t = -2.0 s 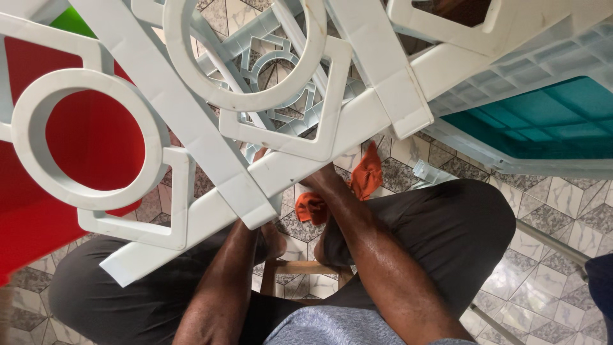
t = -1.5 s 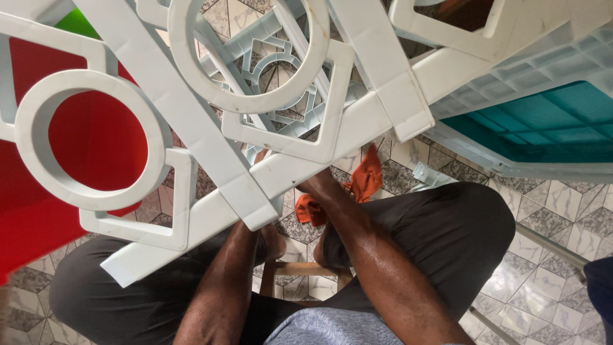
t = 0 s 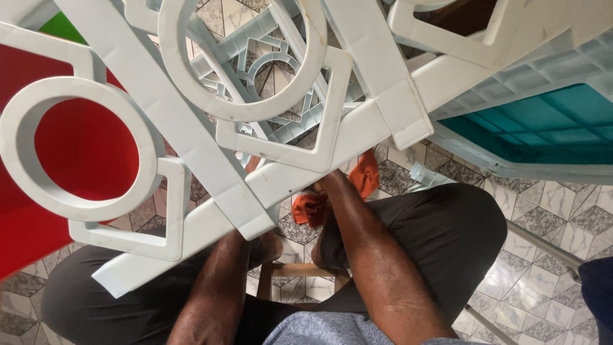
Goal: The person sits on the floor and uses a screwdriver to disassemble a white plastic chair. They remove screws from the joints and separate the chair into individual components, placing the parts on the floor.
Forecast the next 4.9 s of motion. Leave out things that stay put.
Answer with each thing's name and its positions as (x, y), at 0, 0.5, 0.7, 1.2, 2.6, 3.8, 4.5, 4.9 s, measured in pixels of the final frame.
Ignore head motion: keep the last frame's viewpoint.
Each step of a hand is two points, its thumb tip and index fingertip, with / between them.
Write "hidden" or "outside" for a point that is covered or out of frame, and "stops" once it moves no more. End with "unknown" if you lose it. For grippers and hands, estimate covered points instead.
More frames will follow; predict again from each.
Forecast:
white plastic frame with ring-patterned panels: (245, 102) (245, 99) (246, 101) (249, 101) (252, 98) (255, 94) (255, 79) (256, 75)
red-handled screwdriver: hidden hidden hidden hidden hidden hidden (308, 167) (310, 148)
left hand: (270, 171)/(264, 154) (269, 170)/(264, 155) (269, 170)/(264, 155) (268, 167)/(263, 153) (265, 166)/(262, 154) (269, 163)/(266, 153) (282, 168)/(271, 157) (292, 172)/(278, 169)
right hand: (292, 161)/(293, 149) (284, 164)/(284, 152) (279, 165)/(279, 154) (275, 165)/(275, 154) (265, 146)/(266, 138) (288, 139)/(288, 135) (299, 146)/(294, 147) (306, 154)/(307, 141)

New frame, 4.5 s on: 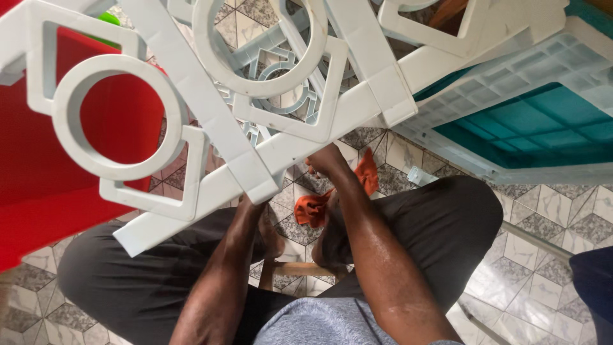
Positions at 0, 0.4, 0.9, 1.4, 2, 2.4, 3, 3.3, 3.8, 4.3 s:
white plastic frame with ring-patterned panels: (263, 81) (265, 75) (270, 75) (276, 74) (275, 74) (282, 75) (282, 75) (289, 77) (289, 92) (290, 94)
red-handled screwdriver: (310, 165) (313, 145) (321, 149) (324, 150) (322, 150) (304, 136) (281, 118) (275, 103) (265, 92) hidden
left hand: (286, 165)/(275, 155) (296, 166)/(283, 163) (295, 172)/(285, 167) (295, 171)/(287, 171) (294, 176)/(283, 177) (308, 242)/(300, 230) (200, 49)/(163, 12) (210, 43)/outside (207, 57)/(188, 12) (207, 56)/(188, 16)
right hand: (302, 144)/(298, 145) (309, 151)/(310, 139) (318, 156)/(320, 141) (317, 156)/(319, 142) (314, 153)/(317, 145) (304, 149)/(304, 139) (282, 127)/(278, 111) (273, 110)/(271, 98) (255, 90)/(260, 97) (250, 95)/(255, 100)

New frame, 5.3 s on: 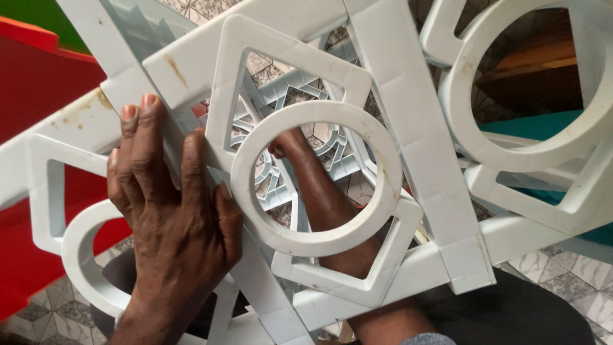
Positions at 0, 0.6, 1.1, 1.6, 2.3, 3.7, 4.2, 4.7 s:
white plastic frame with ring-patterned panels: (314, 174) (317, 174) (312, 168) (312, 144) (304, 145) (302, 119) (293, 110) (294, 119)
red-handled screwdriver: hidden hidden (283, 142) (315, 160) (349, 229) (346, 235) (346, 241) (344, 237)
left hand: (220, 188)/(198, 137) (222, 184)/(202, 130) (221, 184)/(200, 135) (222, 153)/(199, 107) outside (312, 266)/(301, 244) (298, 252)/(286, 236) (267, 246)/(263, 232)
right hand: (260, 130)/(265, 133) (259, 133)/(262, 136) (279, 145)/(279, 133) (323, 180)/(322, 160) (347, 233)/(346, 220) (357, 254)/(348, 234) (358, 260)/(348, 238) (356, 252)/(346, 234)

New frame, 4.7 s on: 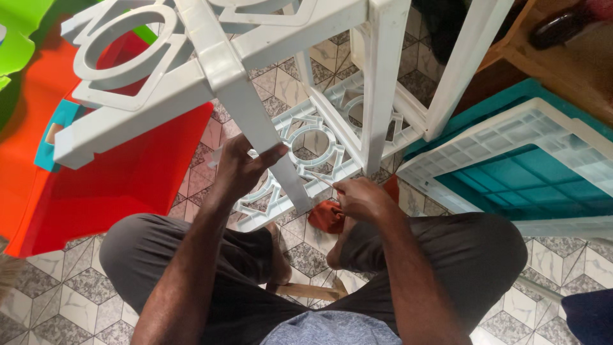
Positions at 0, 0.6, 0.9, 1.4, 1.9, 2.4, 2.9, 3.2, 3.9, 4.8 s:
white plastic frame with ring-patterned panels: (302, 91) (304, 92) (312, 95) (315, 99) (314, 99) (314, 99) (308, 99) (313, 104) (315, 99) (308, 95)
red-handled screwdriver: (332, 186) (329, 187) (329, 185) (333, 188) hidden hidden hidden (365, 192) (371, 182) (389, 171)
left hand: (283, 150)/(278, 149) (270, 105)/(268, 116) (270, 89)/(267, 109) (284, 89)/(282, 100) (295, 105)/(288, 104) (313, 129)/(300, 124) (330, 143)/(313, 141) (330, 148)/(320, 150) (301, 118)/(302, 126) (269, 95)/(284, 111)
right hand: (342, 194)/(334, 187) (339, 195)/(331, 186) (335, 193)/(330, 184) (334, 195)/(326, 187) (328, 196)/(322, 189) (334, 202)/(327, 191) (358, 199)/(346, 189) (373, 203)/(357, 190) (379, 193)/(370, 180) (392, 177)/(385, 161)

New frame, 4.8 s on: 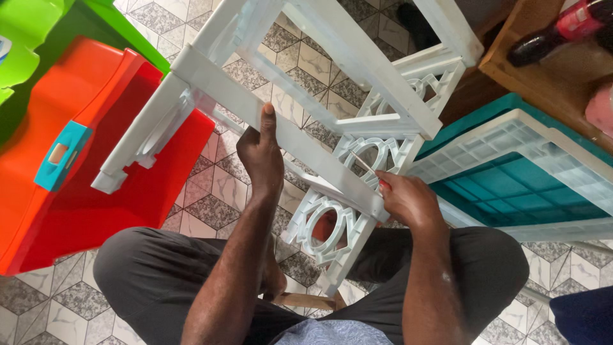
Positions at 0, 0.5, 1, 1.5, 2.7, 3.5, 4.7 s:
white plastic frame with ring-patterned panels: (302, 110) (311, 105) (314, 98) (304, 101) (306, 98) (294, 96) (317, 126)
red-handled screwdriver: (379, 179) (396, 166) (392, 163) (388, 160) (396, 154) (396, 150) (412, 132)
left hand: (267, 109)/(280, 124) (263, 109)/(280, 128) (256, 106)/(272, 123) (259, 115)/(266, 133) (374, 185)/(364, 173) (370, 180)/(361, 174) (333, 127)/(316, 123)
right hand: (382, 185)/(376, 171) (399, 175)/(395, 157) (394, 170)/(390, 152) (389, 170)/(385, 148) (394, 163)/(392, 140) (394, 163)/(393, 136) (407, 146)/(416, 120)

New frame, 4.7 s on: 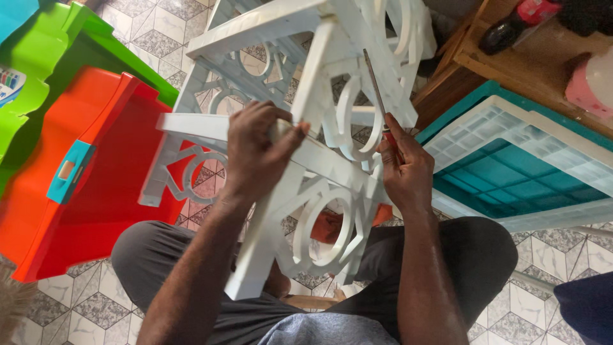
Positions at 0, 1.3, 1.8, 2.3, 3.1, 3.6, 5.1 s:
white plastic frame with ring-patterned panels: (292, 129) (288, 134) (286, 128) (285, 122) (284, 123) (278, 130) (276, 127)
red-handled screwdriver: (385, 127) (383, 134) (381, 139) (368, 144) (354, 155) (392, 170) hidden
left hand: (305, 128)/(290, 126) (209, 96)/(210, 98) (200, 97)/(199, 98) (204, 87)/(203, 88) (252, 107)/(240, 83) (310, 204)/(288, 158) (278, 229)/(279, 172)
right hand: (381, 140)/(387, 114) (376, 148)/(385, 125) (374, 147)/(382, 127) (360, 154)/(369, 131) (348, 163)/(355, 144) (401, 184)/(391, 163) (319, 195)/(313, 187)

